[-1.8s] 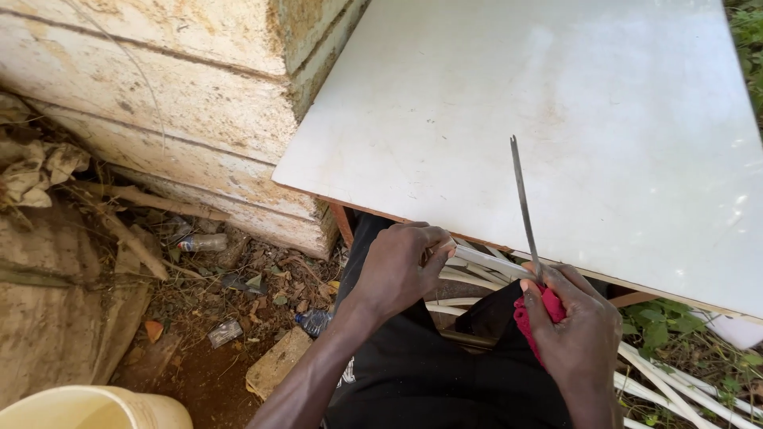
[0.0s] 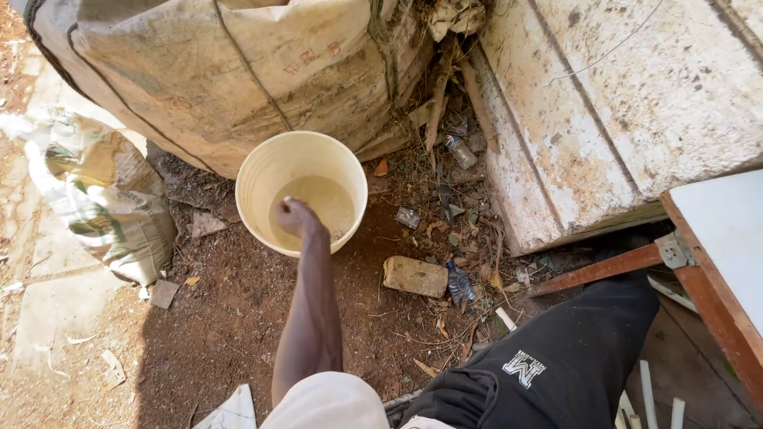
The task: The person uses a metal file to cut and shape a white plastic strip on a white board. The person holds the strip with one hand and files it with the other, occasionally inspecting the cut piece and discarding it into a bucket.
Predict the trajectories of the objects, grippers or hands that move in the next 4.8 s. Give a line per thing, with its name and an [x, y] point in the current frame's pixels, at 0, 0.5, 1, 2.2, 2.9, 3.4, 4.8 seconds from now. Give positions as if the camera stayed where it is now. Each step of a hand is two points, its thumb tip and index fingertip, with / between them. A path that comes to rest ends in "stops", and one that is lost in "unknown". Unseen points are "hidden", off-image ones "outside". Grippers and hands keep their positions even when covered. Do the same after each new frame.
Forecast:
left hand: [292, 196]/[299, 194] [741, 326]/outside outside outside outside outside outside

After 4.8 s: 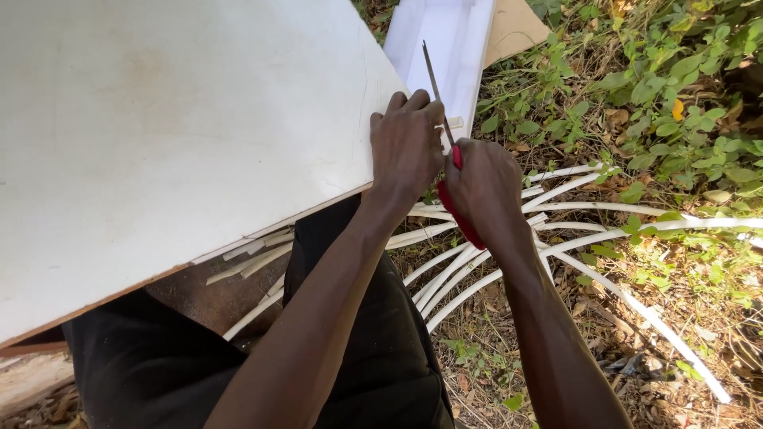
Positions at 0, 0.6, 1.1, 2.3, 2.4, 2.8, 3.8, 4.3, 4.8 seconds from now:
metal saw blade with red cloth grip: [444, 119] [449, 136] [448, 132] [448, 137] [433, 113] [434, 111] [448, 113] [450, 127] [452, 125]
left hand: [437, 131]/[439, 130] [437, 130]/[442, 131] [436, 133]/[441, 132] [433, 132]/[438, 132] [429, 134]/[434, 132] [429, 132]/[433, 131] [427, 131]/[416, 138] [430, 128]/[416, 134] [429, 131]/[411, 133]
right hand: [455, 156]/[455, 177] [462, 177]/[464, 199] [454, 172]/[456, 194] [453, 170]/[460, 193] [441, 154]/[450, 173] [444, 156]/[448, 179] [455, 149]/[452, 170] [460, 162]/[461, 190] [452, 154]/[461, 182]

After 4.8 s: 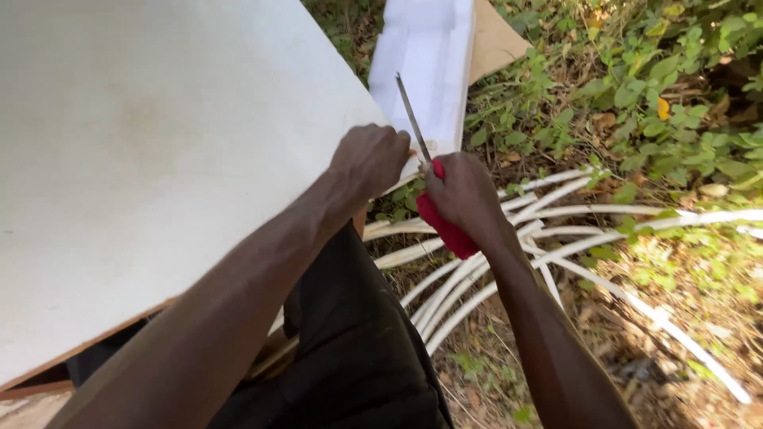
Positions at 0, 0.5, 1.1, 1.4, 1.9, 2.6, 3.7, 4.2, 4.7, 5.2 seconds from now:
metal saw blade with red cloth grip: [421, 141] [419, 147] [422, 153] [424, 156] [428, 153] [419, 146] [419, 136] [443, 181] [419, 141] [427, 156]
left hand: [401, 148]/[385, 152] [399, 147]/[386, 151] [402, 151]/[392, 154] [406, 150]/[393, 156] [406, 150]/[396, 152] [404, 153]/[391, 162] [408, 151]/[393, 157] [403, 152]/[396, 166] [405, 151]/[393, 161] [401, 151]/[394, 159]
right hand: [424, 169]/[435, 195] [432, 190]/[443, 218] [428, 185]/[438, 211] [445, 193]/[443, 204] [437, 187]/[446, 208] [425, 186]/[428, 198] [428, 184]/[430, 194] [457, 218]/[466, 233] [427, 189]/[434, 194] [438, 196]/[442, 212]

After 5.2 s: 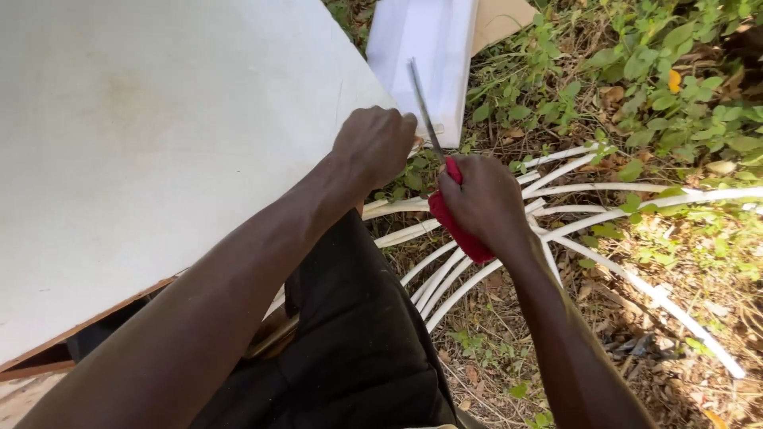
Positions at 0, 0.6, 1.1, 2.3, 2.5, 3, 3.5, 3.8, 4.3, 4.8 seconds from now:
metal saw blade with red cloth grip: [432, 133] [420, 106] [428, 107] [426, 136] [428, 137] [429, 130] [432, 125] [429, 130] [435, 140] [426, 125]
short white plastic pipe: [426, 131] [417, 117] [423, 124] [422, 126] [423, 127] [424, 129] [429, 128] [423, 124] stops
right hand: [443, 176]/[447, 192] [425, 153]/[439, 171] [426, 161]/[425, 176] [429, 183]/[429, 198] [427, 185]/[426, 203] [440, 171]/[447, 192] [444, 166]/[446, 172] [438, 169]/[439, 174] [444, 183]/[448, 199] [428, 165]/[436, 176]

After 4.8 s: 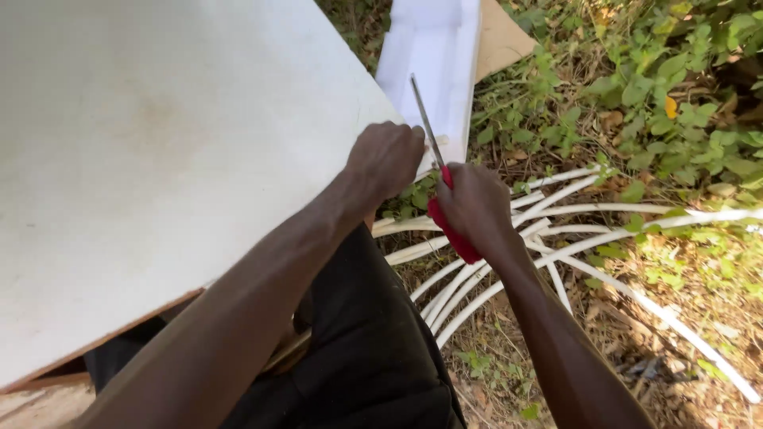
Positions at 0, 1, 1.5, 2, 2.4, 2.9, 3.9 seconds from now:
metal saw blade with red cloth grip: [433, 143] [389, 157] [232, 132] [178, 232] [214, 260] [194, 253] [246, 259]
short white plastic pipe: [430, 143] [390, 158] [232, 135] [151, 248] [194, 271] [182, 244] [222, 242]
left hand: [409, 142]/[399, 150] [382, 170]/[387, 190] [219, 156]/[262, 187] [152, 259]/[148, 273] [194, 289]/[174, 290] [182, 263]/[179, 254] [217, 252]/[214, 253]
right hand: [435, 181]/[442, 191] [420, 196]/[427, 195] [297, 175]/[304, 169] [230, 268]/[241, 264] [252, 292]/[260, 290] [226, 288]/[239, 283] [272, 284]/[300, 303]

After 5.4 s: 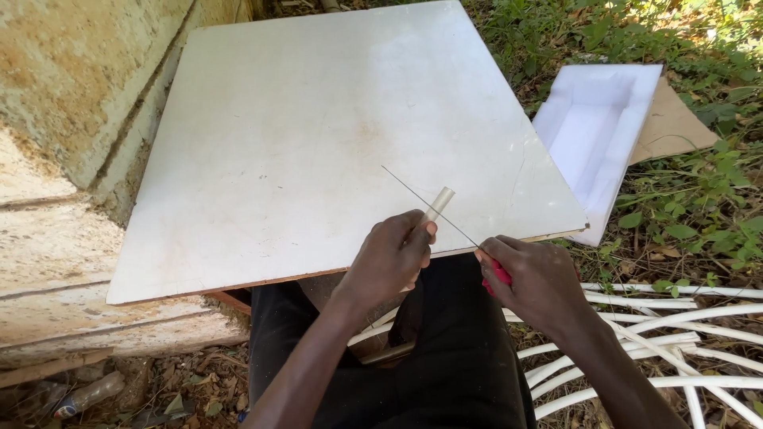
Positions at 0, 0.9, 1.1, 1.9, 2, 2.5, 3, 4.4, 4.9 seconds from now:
metal saw blade with red cloth grip: [451, 223] [430, 182] [414, 176] [498, 189] [540, 167] [428, 159] [449, 167] [593, 203] [593, 193]
short white plastic pipe: [435, 209] [427, 187] [428, 192] [366, 101] [393, 112] [430, 164] [452, 174] [596, 216] hidden
left hand: [431, 223]/[439, 241] [419, 201]/[417, 215] [421, 205]/[417, 219] [348, 112]/[372, 151] [381, 132]/[393, 173] [424, 178]/[421, 194] [445, 190]/[437, 183] [576, 213]/[567, 216] [576, 213]/[567, 218]
right hand: [483, 258]/[483, 255] [462, 225]/[461, 225] [449, 218]/[449, 215] [522, 235]/[525, 232] [545, 227]/[545, 221] [463, 207]/[463, 209] [475, 217]/[479, 225] [598, 242]/[596, 250] [598, 233]/[599, 245]

